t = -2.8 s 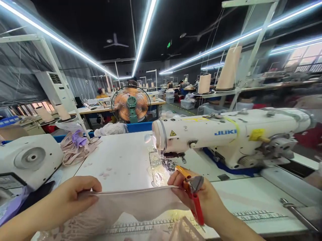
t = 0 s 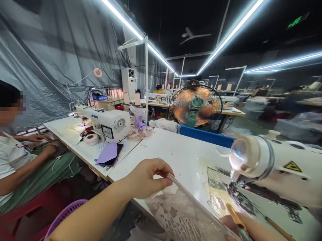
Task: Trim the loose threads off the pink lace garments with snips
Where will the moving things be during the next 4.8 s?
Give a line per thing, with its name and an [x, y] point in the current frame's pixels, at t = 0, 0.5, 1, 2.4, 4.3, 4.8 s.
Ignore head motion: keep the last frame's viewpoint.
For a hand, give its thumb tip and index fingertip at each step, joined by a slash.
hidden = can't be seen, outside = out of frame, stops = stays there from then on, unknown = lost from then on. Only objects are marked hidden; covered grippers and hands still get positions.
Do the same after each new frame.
red and orange scissors: hidden hidden [198, 231] [214, 218] [220, 234] [227, 235]
pink lace garment: [181, 214] [181, 218] [180, 189] [168, 186] [176, 204] [177, 224]
left hand: [171, 184]/[171, 179] [181, 190]/[179, 179] [154, 194]/[160, 200] [180, 210]/[187, 206] [156, 211]/[162, 211] [166, 207]/[167, 209]

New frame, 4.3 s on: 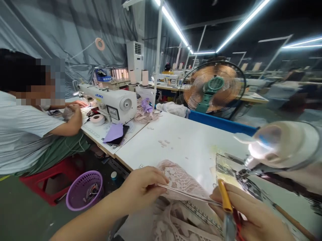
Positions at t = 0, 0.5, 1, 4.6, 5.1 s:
red and orange scissors: [228, 214] [238, 215] [250, 215] [271, 225] [271, 225]
pink lace garment: [184, 184] [198, 199] [202, 201] outside outside
left hand: [163, 189]/[169, 190] [175, 187]/[176, 190] [203, 198]/[211, 205] unknown

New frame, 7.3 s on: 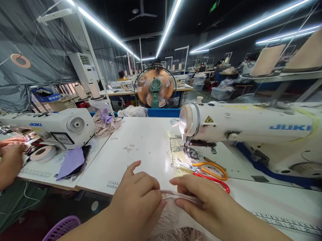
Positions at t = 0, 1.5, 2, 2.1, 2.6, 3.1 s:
pink lace garment: [171, 214] [156, 185] [162, 191] [164, 194] [160, 201] [152, 193]
left hand: [160, 195]/[162, 203] [120, 165]/[127, 168] [119, 238]/outside outside outside [115, 206]/[117, 211]

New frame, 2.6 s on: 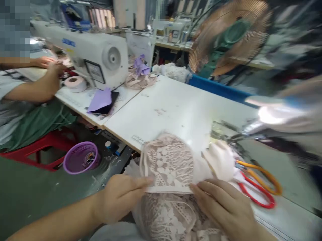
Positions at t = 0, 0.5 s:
pink lace garment: [171, 166] [182, 158]
left hand: [140, 194]/[149, 196] [152, 161]/[155, 168]
right hand: [202, 192]/[192, 191] [209, 180]/[203, 178]

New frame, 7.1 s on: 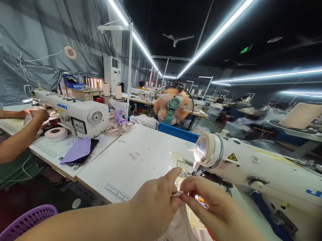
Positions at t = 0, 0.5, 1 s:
pink lace garment: [179, 224] [173, 224] [172, 224]
left hand: [176, 198]/[179, 174] [175, 201]/[170, 214] [169, 197]/[160, 212]
right hand: [183, 193]/[182, 202] [185, 195]/[181, 201] [178, 192]/[175, 196]

